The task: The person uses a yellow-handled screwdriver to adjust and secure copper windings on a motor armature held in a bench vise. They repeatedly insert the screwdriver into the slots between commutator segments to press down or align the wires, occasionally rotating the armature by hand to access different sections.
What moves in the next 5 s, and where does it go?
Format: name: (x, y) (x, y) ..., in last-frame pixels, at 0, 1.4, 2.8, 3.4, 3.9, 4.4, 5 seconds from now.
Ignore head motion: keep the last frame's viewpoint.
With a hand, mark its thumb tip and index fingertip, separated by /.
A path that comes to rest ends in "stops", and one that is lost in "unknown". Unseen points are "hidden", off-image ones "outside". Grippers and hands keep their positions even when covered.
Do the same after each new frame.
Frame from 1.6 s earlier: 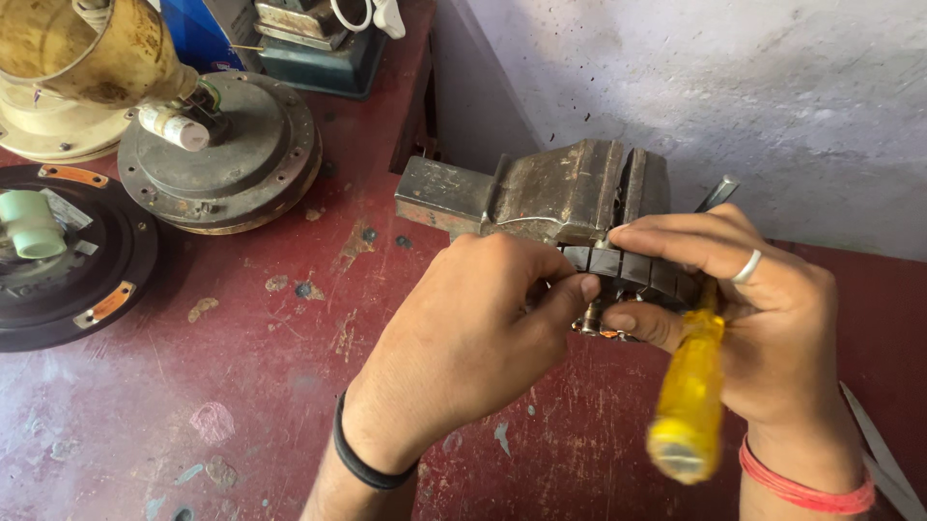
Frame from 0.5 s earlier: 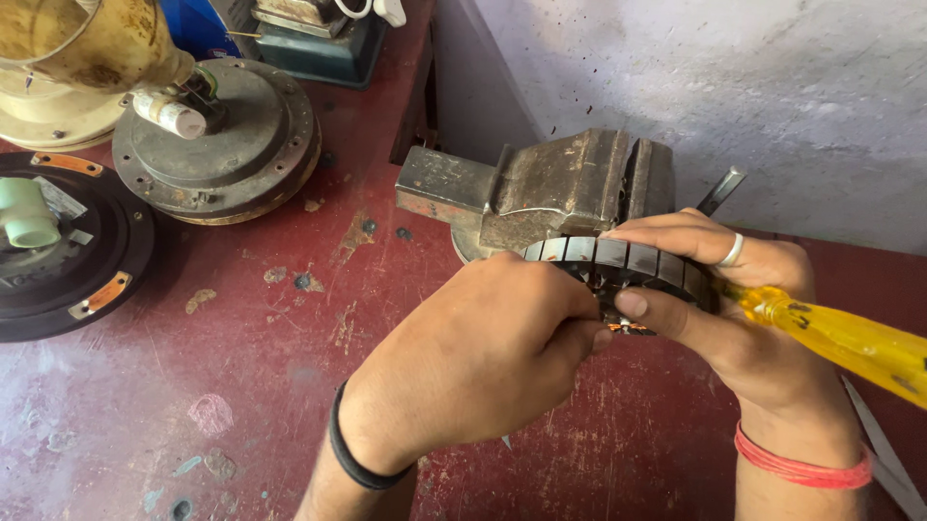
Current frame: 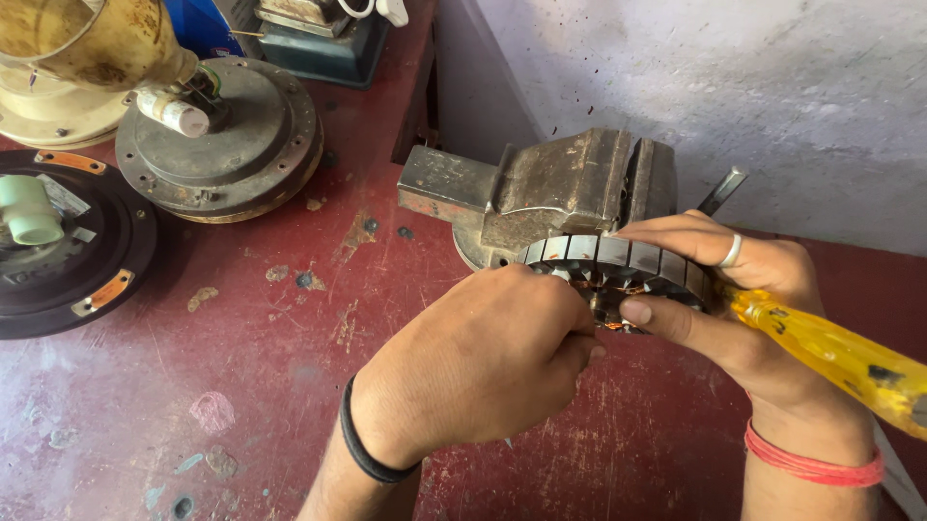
yellow-handled screwdriver: (759, 311) (742, 315) (913, 409) (865, 456) (824, 450) (806, 457) (811, 467)
left hand: (573, 356)/(576, 359) (554, 390)/(569, 392) (605, 301)/(625, 221) (603, 286)/(628, 228) (591, 287)/(626, 234) (595, 290)/(627, 236) (601, 299)/(623, 239)
right hand: (626, 310)/(626, 253) (626, 303)/(630, 249) (924, 364)/(790, 334) (701, 362)/(712, 341) (686, 346)/(692, 331) (678, 361)/(682, 337) (677, 358)/(692, 351)

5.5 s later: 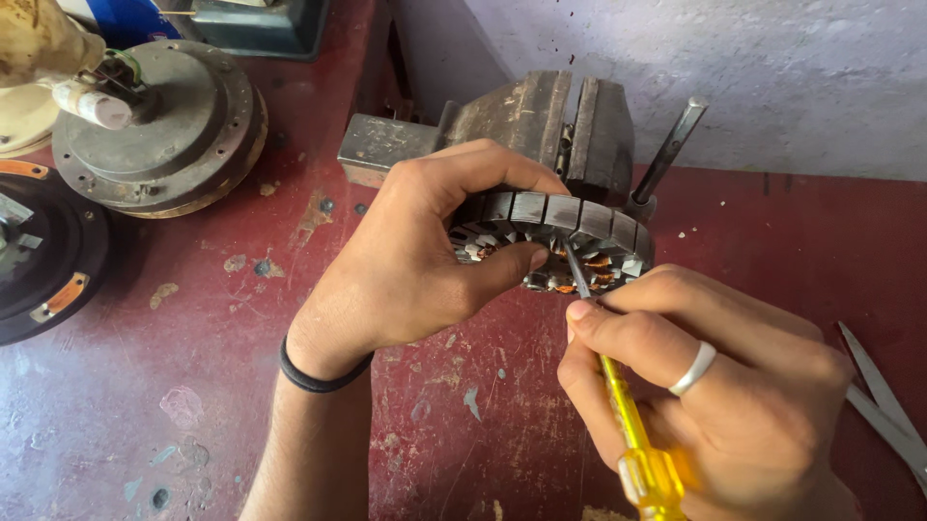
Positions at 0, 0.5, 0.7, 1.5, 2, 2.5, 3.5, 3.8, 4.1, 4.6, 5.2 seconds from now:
yellow-handled screwdriver: (634, 431) (838, 355) (824, 358) (691, 382) (689, 377) (715, 363) (695, 302) (708, 297) (716, 296) (673, 297) (687, 283)
round motor armature with copper windings: (555, 240) (535, 244) (535, 244) (535, 244) (535, 244) (535, 244) (558, 248) (557, 247) (564, 248) (563, 240) (558, 243)
left hand: (538, 262)/(558, 195) (532, 306)/(484, 336) (522, 299)/(525, 307) (521, 392)/(548, 393) (478, 506)/(495, 507) (522, 216)/(526, 286) (525, 212)/(511, 298) (523, 206)/(509, 299) (525, 206)/(509, 299) (532, 238)/(516, 300) (538, 264)/(508, 308)
right hand: (569, 325)/(584, 320) (748, 323)/(783, 300) (730, 316)/(772, 282) (593, 277)/(598, 262) (556, 294)/(569, 275) (586, 270)/(609, 223) (551, 262)/(559, 197) (558, 273)/(564, 198) (570, 286)/(574, 201) (545, 264)/(547, 171) (549, 288)/(551, 194)

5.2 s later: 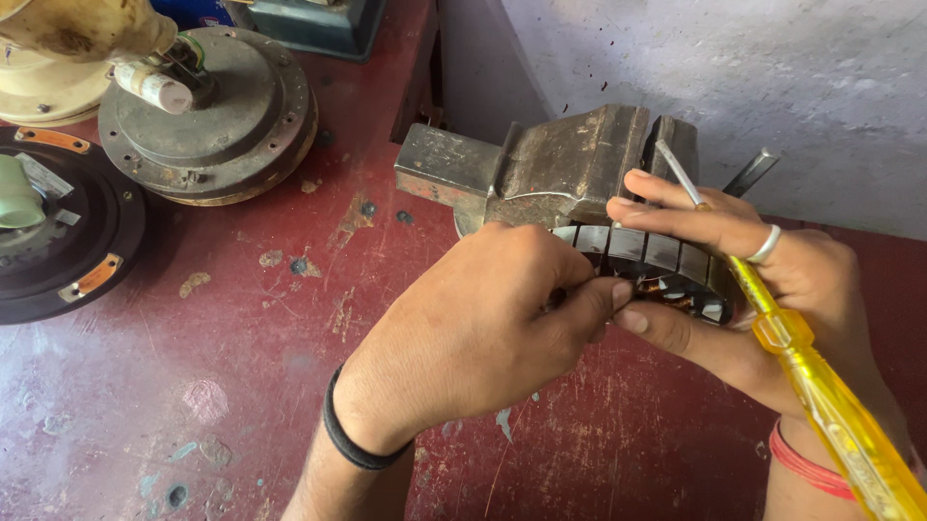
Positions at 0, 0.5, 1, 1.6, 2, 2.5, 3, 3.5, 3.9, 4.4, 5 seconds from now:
yellow-handled screwdriver: (779, 327) (783, 327) (779, 327) (778, 328) (768, 331) (862, 333) (862, 377) (878, 430) (887, 417) (827, 447) (723, 388)
round motor armature with copper windings: (637, 272) (628, 274) (622, 277) (620, 278) (620, 278) (610, 276) (625, 275) (622, 272) (622, 273) (629, 275) (621, 271)
thin copper wire strand: (501, 463) hidden hidden hidden (493, 505) (519, 484) (546, 463) stops
left hand: (624, 294)/(581, 333) (610, 364)/(572, 371) (603, 379)/(558, 388) (598, 441)/(582, 441) (591, 450)/(591, 457) (609, 474)/(562, 418) (608, 289)/(641, 203) (605, 290)/(656, 208) (609, 291)/(653, 211) (612, 295)/(650, 218) (503, 234)/(543, 211)
right hand: (621, 316)/(634, 223) (625, 319)/(632, 237) (620, 308)/(631, 238) (624, 310)/(634, 242) (622, 298)/(633, 238) (698, 298)/(705, 245) (856, 360)/(821, 330) (727, 346)/(714, 325) (739, 342)/(727, 326) (699, 350)/(706, 336) (884, 238)/(848, 244)

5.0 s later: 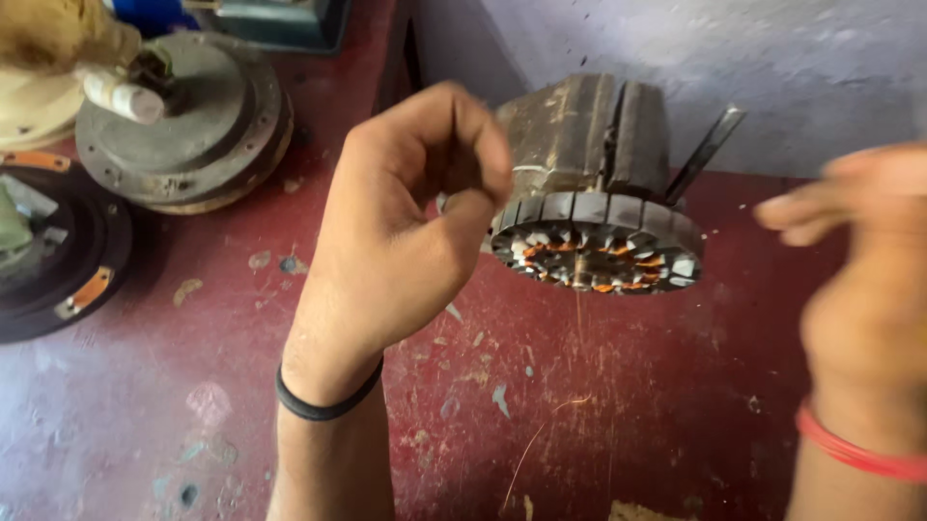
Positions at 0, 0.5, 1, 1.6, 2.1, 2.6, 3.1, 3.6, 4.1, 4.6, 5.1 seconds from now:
yellow-handled screwdriver: (715, 352) (678, 331) (677, 319) (788, 348) (665, 374) (654, 357) (662, 347) (634, 381) outside (678, 417) (685, 475)
round motor armature with copper windings: (595, 243) (595, 243) (595, 243) (595, 243) (576, 244) (579, 250) (586, 264) (589, 261) (618, 293) stops
thin copper wire strand: (533, 439) hidden hidden hidden outside hidden hidden hidden hidden hidden hidden
left hand: (474, 213)/(508, 187) (607, 294)/(556, 323) (589, 381)/(598, 381) outside outside outside (534, 206)/(570, 212) (303, 254)/(365, 251) (549, 285)/(574, 302) outside outside
right hand: (861, 186)/(828, 196) (661, 288)/(685, 276) (675, 284)/(692, 280) (741, 285)/(757, 269) (606, 294)/(615, 262) (600, 289)/(608, 272) (603, 287)/(614, 261) (596, 294)/(595, 288) outside (669, 436)/(699, 465) (550, 302)/(527, 301)

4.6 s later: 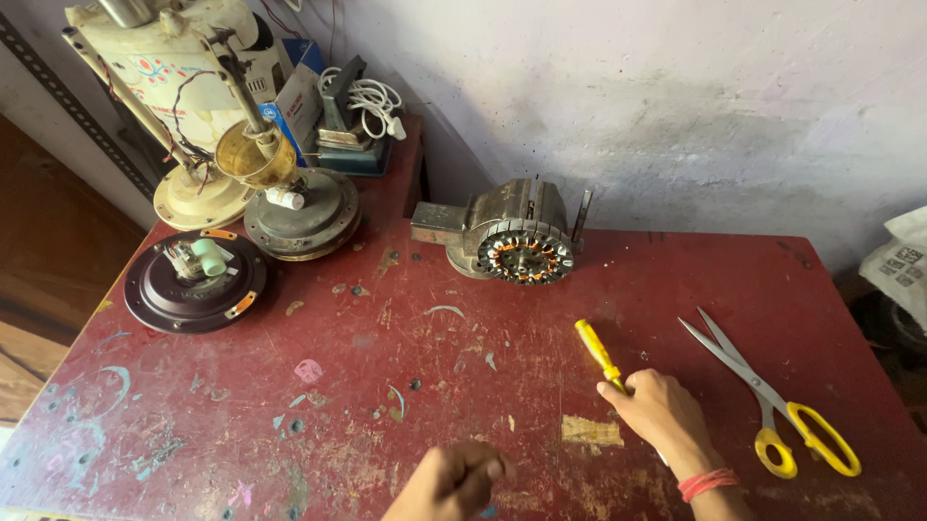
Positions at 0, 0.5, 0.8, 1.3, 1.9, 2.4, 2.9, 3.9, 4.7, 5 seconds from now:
yellow-handled screwdriver: (613, 373) (596, 376) (584, 378) stops
left hand: (493, 473)/(505, 482) outside/(494, 518) (467, 278)/(480, 280) (555, 510)/(564, 509) (506, 265)/(521, 268) (553, 509)/(584, 498) (478, 275)/(497, 286) (532, 359)/(539, 359) (501, 225)/(512, 250) (504, 229)/(515, 254)
right hand: (606, 384)/(631, 405) (508, 277)/(499, 282) outside (558, 271)/(537, 284) outside (549, 275)/(530, 290) (512, 500)/(506, 487) (522, 269)/(517, 251) (528, 246)/(534, 233) (527, 243)/(532, 217)

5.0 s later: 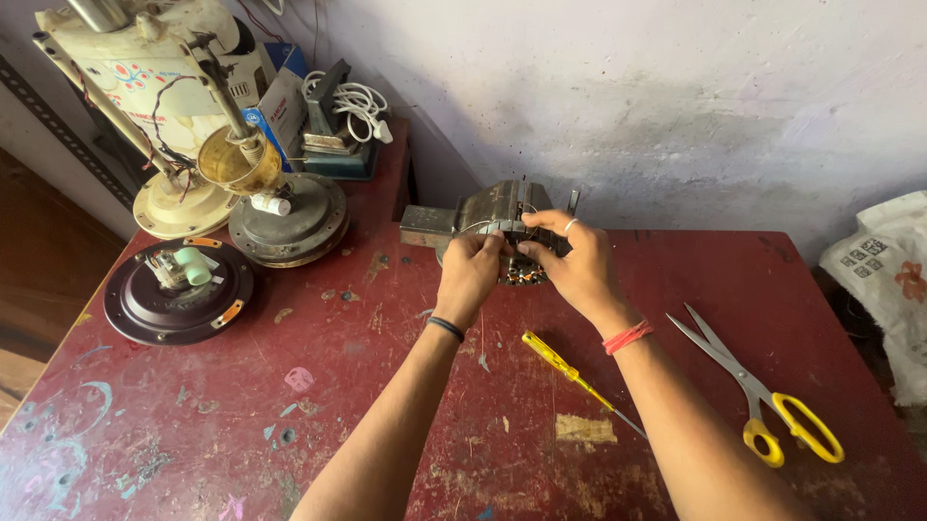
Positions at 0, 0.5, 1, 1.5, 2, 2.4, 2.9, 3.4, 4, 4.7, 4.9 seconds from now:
thin copper wire strand: hidden hidden hidden hidden hidden hidden hidden (507, 289) (481, 386) hidden hidden
left hand: (497, 230)/(508, 255) (501, 242)/(513, 270) (502, 259)/(512, 287) (503, 255)/(516, 280) (500, 254)/(511, 271) (504, 255)/(516, 270) (512, 282)/(519, 285) (503, 303)/(514, 303) (475, 443)/(468, 422) (502, 241)/(501, 201) (502, 248)/(501, 209)
right hand: (521, 245)/(526, 219) (521, 249)/(519, 212) (520, 247)/(510, 220) (522, 243)/(512, 222) (519, 238)/(512, 221) (521, 254)/(512, 228) (521, 256)/(514, 232) (520, 255)/(514, 232) (604, 379)/(609, 360) (604, 394)/(608, 386) (603, 394)/(607, 387)

